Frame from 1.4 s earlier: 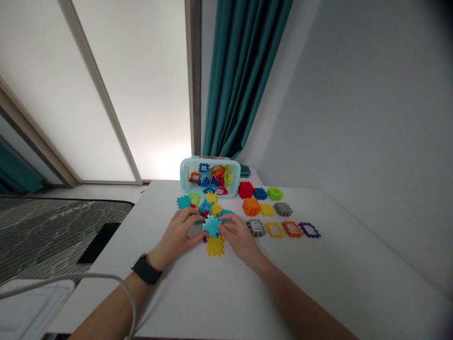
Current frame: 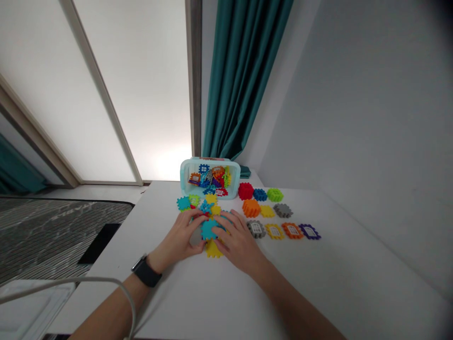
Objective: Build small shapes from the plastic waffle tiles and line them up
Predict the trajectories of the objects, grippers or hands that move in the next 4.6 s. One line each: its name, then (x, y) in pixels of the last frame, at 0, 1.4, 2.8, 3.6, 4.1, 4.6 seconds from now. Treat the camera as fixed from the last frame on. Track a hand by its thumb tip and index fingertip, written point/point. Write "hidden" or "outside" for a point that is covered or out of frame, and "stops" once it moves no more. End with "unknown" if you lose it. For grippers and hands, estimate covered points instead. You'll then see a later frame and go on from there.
turquoise square waffle tile: (210, 230) (302, 214) (298, 213) stops
left hand: (202, 240)/(208, 220) (238, 219)/(237, 216) (237, 219)/(236, 216) (238, 219)/(237, 216) (238, 218)/(237, 215) (238, 214)/(238, 213)
right hand: (217, 238)/(210, 233) (309, 223)/(304, 215) (305, 219)/(300, 216) (307, 220)/(300, 217) (308, 219)/(300, 216) (301, 215)/(293, 213)

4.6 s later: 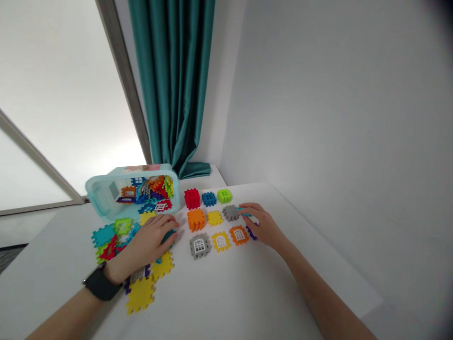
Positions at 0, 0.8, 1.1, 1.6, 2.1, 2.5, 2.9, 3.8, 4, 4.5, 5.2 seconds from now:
turquoise square waffle tile: (168, 235) (165, 238) (165, 239) (165, 235) (175, 230) (184, 235) (192, 229) (188, 231) stops
left hand: (177, 234)/(179, 230) (161, 244)/(161, 241) (162, 248)/(160, 241) (159, 245)/(162, 237) (169, 242)/(170, 237) (176, 249)/(177, 245) (179, 239)/(183, 231) (185, 241)/(183, 221) (185, 241)/(183, 222) stops
right hand: (244, 217)/(238, 216) (173, 251)/(170, 254) (176, 247)/(172, 252) (176, 246)/(172, 247) (192, 237)/(180, 239) (195, 242)/(186, 245) (201, 233)/(197, 220) (196, 240)/(190, 222) (196, 241)/(190, 225) (196, 241)/(191, 226) (197, 242)/(189, 231)

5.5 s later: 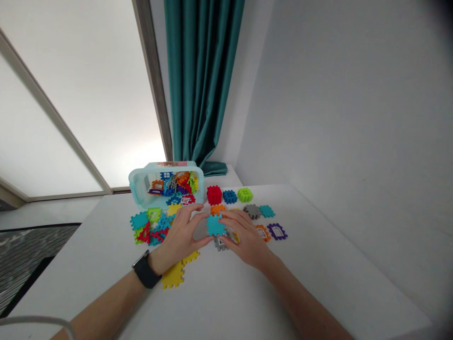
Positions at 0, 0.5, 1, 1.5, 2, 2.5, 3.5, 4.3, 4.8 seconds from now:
turquoise square waffle tile: (216, 226) (215, 227) (216, 222) (211, 230) (218, 220) (215, 221) (215, 226) (267, 209) (267, 209)
left hand: (210, 234)/(209, 218) (208, 237)/(211, 220) (207, 229)/(208, 224) (201, 226)/(209, 222) (207, 231)/(206, 223) (206, 226)/(206, 221) (209, 235)/(210, 218) (205, 231)/(206, 230) (206, 235)/(206, 233)
right hand: (222, 236)/(217, 224) (225, 237)/(215, 225) (223, 235)/(218, 227) (222, 239)/(215, 233) (223, 232)/(222, 222) (219, 234)/(216, 226) (225, 236)/(217, 229) (276, 220)/(270, 210) (274, 216)/(268, 208)

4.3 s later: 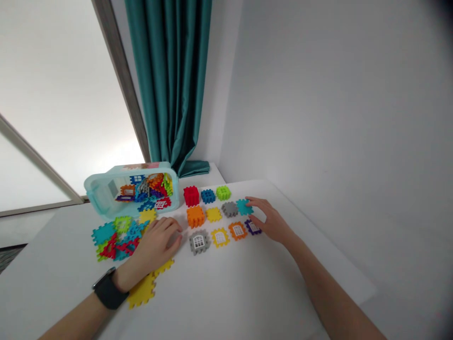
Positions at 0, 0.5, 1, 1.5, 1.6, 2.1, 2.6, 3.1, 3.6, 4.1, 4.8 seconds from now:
left hand: (180, 236)/(181, 235) (182, 240)/(182, 238) (182, 241)/(182, 237) (182, 241)/(182, 237) (181, 240)/(182, 236) (182, 240)/(183, 236) (182, 241)/(183, 236) (182, 241)/(183, 237) (167, 243)/(170, 240) (123, 261)/(129, 252) (123, 259)/(125, 256)
right hand: (251, 216)/(246, 207) (252, 212)/(246, 204) (252, 213)/(245, 205) (252, 214)/(245, 206) (251, 214)/(245, 206) (251, 214)/(245, 206) (251, 214)/(245, 206) (248, 213)/(241, 208) (222, 225)/(212, 222) (171, 247)/(161, 248) (142, 272)/(135, 262)

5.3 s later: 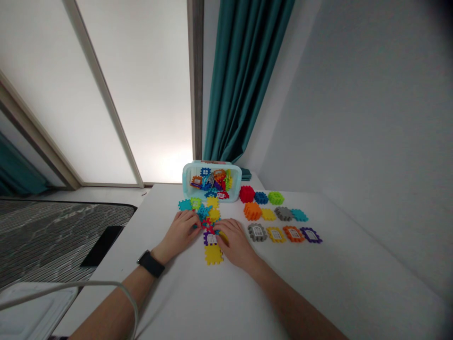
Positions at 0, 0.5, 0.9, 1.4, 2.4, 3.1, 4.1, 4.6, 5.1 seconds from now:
right hand: (218, 237)/(213, 233) (219, 231)/(215, 230) (222, 229)/(218, 231) (224, 228)/(221, 225) (224, 229)/(220, 227) (224, 225)/(223, 230) (225, 229)/(219, 225) (225, 227)/(223, 229) (223, 227)/(221, 231)

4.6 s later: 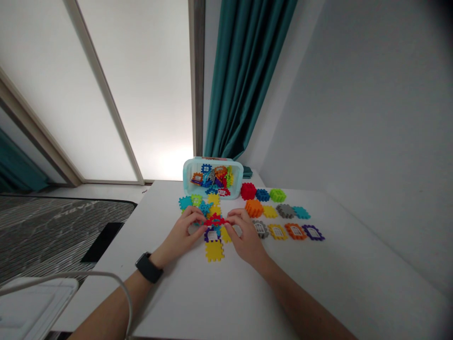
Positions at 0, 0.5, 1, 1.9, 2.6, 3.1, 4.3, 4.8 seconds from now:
red triangular waffle tile: (215, 221) (214, 221) (215, 221) (250, 248) (266, 259) stops
left hand: (207, 225)/(208, 225) (205, 228)/(205, 226) (206, 228)/(205, 228) (213, 243)/(217, 239) (211, 241)/(218, 240) stops
right hand: (227, 223)/(224, 226) (224, 224)/(222, 227) (226, 226)/(222, 221) (264, 255)/(258, 250) (278, 267)/(273, 257) (273, 263)/(268, 262) (274, 263)/(267, 256) (273, 263)/(267, 261)

